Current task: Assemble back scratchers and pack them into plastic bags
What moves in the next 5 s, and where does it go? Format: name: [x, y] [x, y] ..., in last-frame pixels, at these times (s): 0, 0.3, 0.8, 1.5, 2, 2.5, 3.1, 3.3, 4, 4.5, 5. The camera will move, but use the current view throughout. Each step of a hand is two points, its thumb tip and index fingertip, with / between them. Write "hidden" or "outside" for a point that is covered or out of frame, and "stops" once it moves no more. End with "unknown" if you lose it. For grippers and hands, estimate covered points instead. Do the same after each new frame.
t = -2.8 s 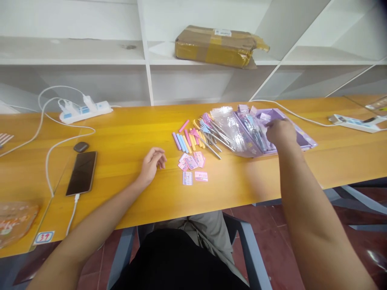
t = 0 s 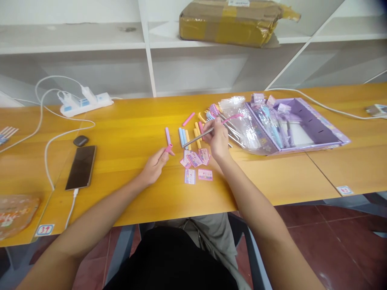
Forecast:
metal shaft with pink claw: [209, 130] [205, 131] [204, 134] [203, 136] [200, 138] [194, 143] [191, 143] [184, 137] [192, 165] [199, 171] [212, 177]
pink handle grip: [169, 151] [170, 153] [171, 155] [172, 156] [172, 155] [173, 155] [172, 155] [168, 153] [169, 170] [137, 174] [111, 178]
left hand: [168, 152]/[173, 156] [170, 154]/[175, 156] [172, 155]/[176, 158] [172, 156]/[177, 156] [172, 156]/[177, 156] [173, 156]/[175, 162] [173, 155]/[175, 160] [170, 151]/[173, 157] [174, 173]/[170, 171] [142, 176]/[142, 175] [119, 181]/[120, 179]
right hand: [219, 116]/[204, 133] [216, 115]/[202, 132] [210, 119]/[201, 136] [208, 123]/[196, 137] [199, 130]/[186, 142] [185, 142]/[173, 150] [180, 145]/[171, 153] [187, 138]/[178, 141] [197, 164]/[194, 163] [249, 173]/[243, 173] [294, 177]/[292, 176]

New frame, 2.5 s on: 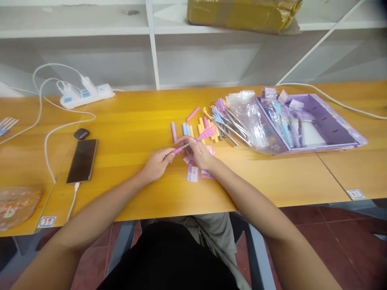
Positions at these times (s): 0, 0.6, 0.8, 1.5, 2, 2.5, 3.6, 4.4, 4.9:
metal shaft with pink claw: [198, 139] [195, 140] [189, 132] [196, 162] [202, 169] [216, 175] [192, 186] [193, 190] [210, 184]
pink handle grip: [175, 151] [175, 151] [171, 149] [171, 162] [139, 165] [114, 168] [165, 181] [155, 181] [112, 178]
left hand: [176, 152]/[177, 159] [176, 151]/[178, 156] [173, 147]/[176, 154] [177, 170]/[173, 168] [143, 173]/[143, 171] [120, 177]/[121, 175] [175, 191]/[175, 184] [181, 193]/[180, 187] [126, 185]/[128, 178]
right hand: [190, 138]/[176, 146] [184, 141]/[174, 149] [192, 134]/[181, 137] [201, 162]/[198, 160] [256, 173]/[249, 173] [304, 178]/[301, 177] [197, 187]/[198, 190] [196, 191]/[195, 192] [286, 183]/[283, 182]

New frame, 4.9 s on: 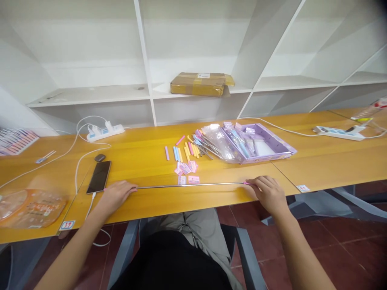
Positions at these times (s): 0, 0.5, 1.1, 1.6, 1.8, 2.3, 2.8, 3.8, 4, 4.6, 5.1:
metal shaft with pink claw: [195, 185] [196, 187] [195, 185] [187, 187] [186, 187] [187, 188] [190, 184] [203, 192] [207, 186] [189, 162] [176, 148]
pink handle grip: [122, 188] [127, 191] [144, 193] [166, 189] [165, 189] [166, 191] [151, 189] [130, 199] [136, 193] [173, 171] [167, 162]
left hand: [135, 188]/[136, 186] [135, 192]/[136, 190] [153, 194]/[156, 191] [172, 190]/[172, 190] [172, 190]/[171, 191] [172, 192]/[171, 194] [154, 189]/[152, 191] [135, 200]/[137, 200] [142, 196]/[146, 193] [177, 170]/[179, 171] [170, 163]/[172, 163]
right hand: [248, 181]/[247, 181] [250, 186]/[249, 184] [227, 181]/[226, 180] [192, 185]/[192, 188] [191, 185]/[190, 189] [193, 185]/[191, 189] [219, 181]/[215, 182] [259, 187]/[258, 187] [261, 180]/[258, 179] [194, 157]/[195, 158] [221, 145]/[227, 144]

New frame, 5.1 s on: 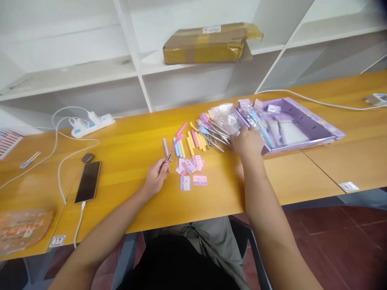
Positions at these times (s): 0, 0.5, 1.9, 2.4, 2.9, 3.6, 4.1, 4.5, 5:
metal shaft with pink claw: [175, 145] [177, 147] [171, 144] [183, 138] [179, 141] [166, 159] [168, 160] [147, 151] [143, 151]
pink handle grip: [164, 164] [166, 165] [163, 165] [186, 157] [184, 161] [182, 164] [185, 166] [166, 155] [161, 159]
clear plastic bag: [233, 126] [236, 131] [155, 157] [148, 159] [149, 154] [141, 152] [151, 154] [135, 145] [143, 148]
left hand: [167, 166]/[171, 165] [169, 164]/[174, 165] [172, 166]/[173, 167] [142, 152]/[145, 154] [157, 155]/[158, 156] [149, 150]/[151, 153] [159, 156]/[161, 158] [138, 144]/[140, 148] [149, 148]/[152, 151]
right hand: [233, 136]/[240, 133] [240, 136]/[241, 137] [166, 156]/[167, 157] [178, 144]/[178, 147] [175, 148]/[178, 155] [170, 162]/[174, 170] [169, 163]/[175, 170] [174, 159]/[171, 155] [170, 167]/[169, 157]

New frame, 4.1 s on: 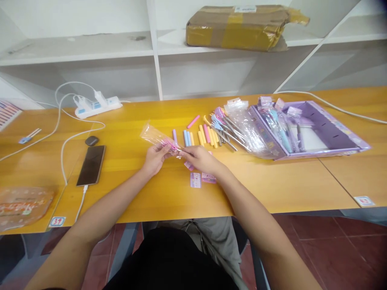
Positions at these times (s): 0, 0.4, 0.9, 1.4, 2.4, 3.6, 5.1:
metal shaft with pink claw: [178, 150] [156, 137] [152, 137] [148, 121] [160, 123] [177, 154] [170, 182]
pink handle grip: [196, 158] [177, 144] [171, 147] [167, 145] [171, 146] [172, 180] [162, 215]
clear plastic bag: [160, 141] [143, 130] [152, 133] [152, 127] [161, 126] [176, 164] [167, 198]
left hand: [170, 144]/[170, 146] [146, 129]/[148, 133] [159, 134]/[161, 138] [178, 152]/[177, 154] [172, 146]/[174, 149] [166, 142]/[173, 144] [177, 148]/[178, 150]
right hand: [179, 153]/[184, 161] [187, 149]/[183, 144] [182, 157]/[180, 146] [174, 158]/[173, 150] [177, 153]/[179, 153] [172, 165]/[175, 164] [182, 146]/[185, 145]

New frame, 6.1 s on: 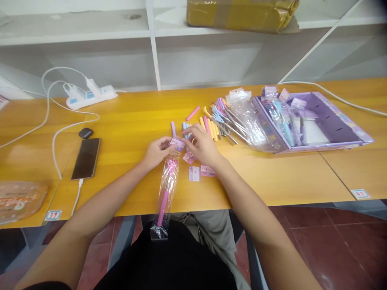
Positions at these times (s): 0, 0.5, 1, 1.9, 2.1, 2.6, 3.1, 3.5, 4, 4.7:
metal shaft with pink claw: [169, 175] [171, 176] [174, 172] [176, 165] [171, 153] [245, 85] hidden hidden hidden hidden
pink handle grip: [163, 207] [163, 207] [169, 205] [171, 194] [167, 181] [228, 121] hidden hidden hidden hidden
clear plastic bag: [166, 192] [167, 194] [171, 191] [173, 178] [169, 167] [243, 92] [278, 111] [297, 121] stops
purple label card: [177, 144] [178, 148] [179, 146] [181, 134] [173, 123] [277, 31] hidden hidden hidden hidden
purple handle grip: [174, 130] [174, 130] [174, 130] [174, 130] [174, 130] [174, 130] [174, 130] [174, 130] [169, 139] [175, 137]
metal shaft with purple claw: hidden hidden hidden hidden hidden hidden hidden hidden [233, 107] [217, 118]
left hand: [179, 147]/[177, 143] [179, 151]/[181, 144] [178, 150]/[175, 135] [177, 144]/[175, 138] [172, 139]/[167, 133] [158, 130]/[162, 130] [166, 141]/[170, 137] [170, 143]/[175, 141] [166, 145]/[170, 139] [169, 143]/[170, 142]
right hand: [182, 140]/[180, 136] [184, 137]/[184, 133] [183, 140]/[181, 137] [181, 136]/[185, 129] [178, 142]/[180, 137] [234, 107]/[231, 105] unknown

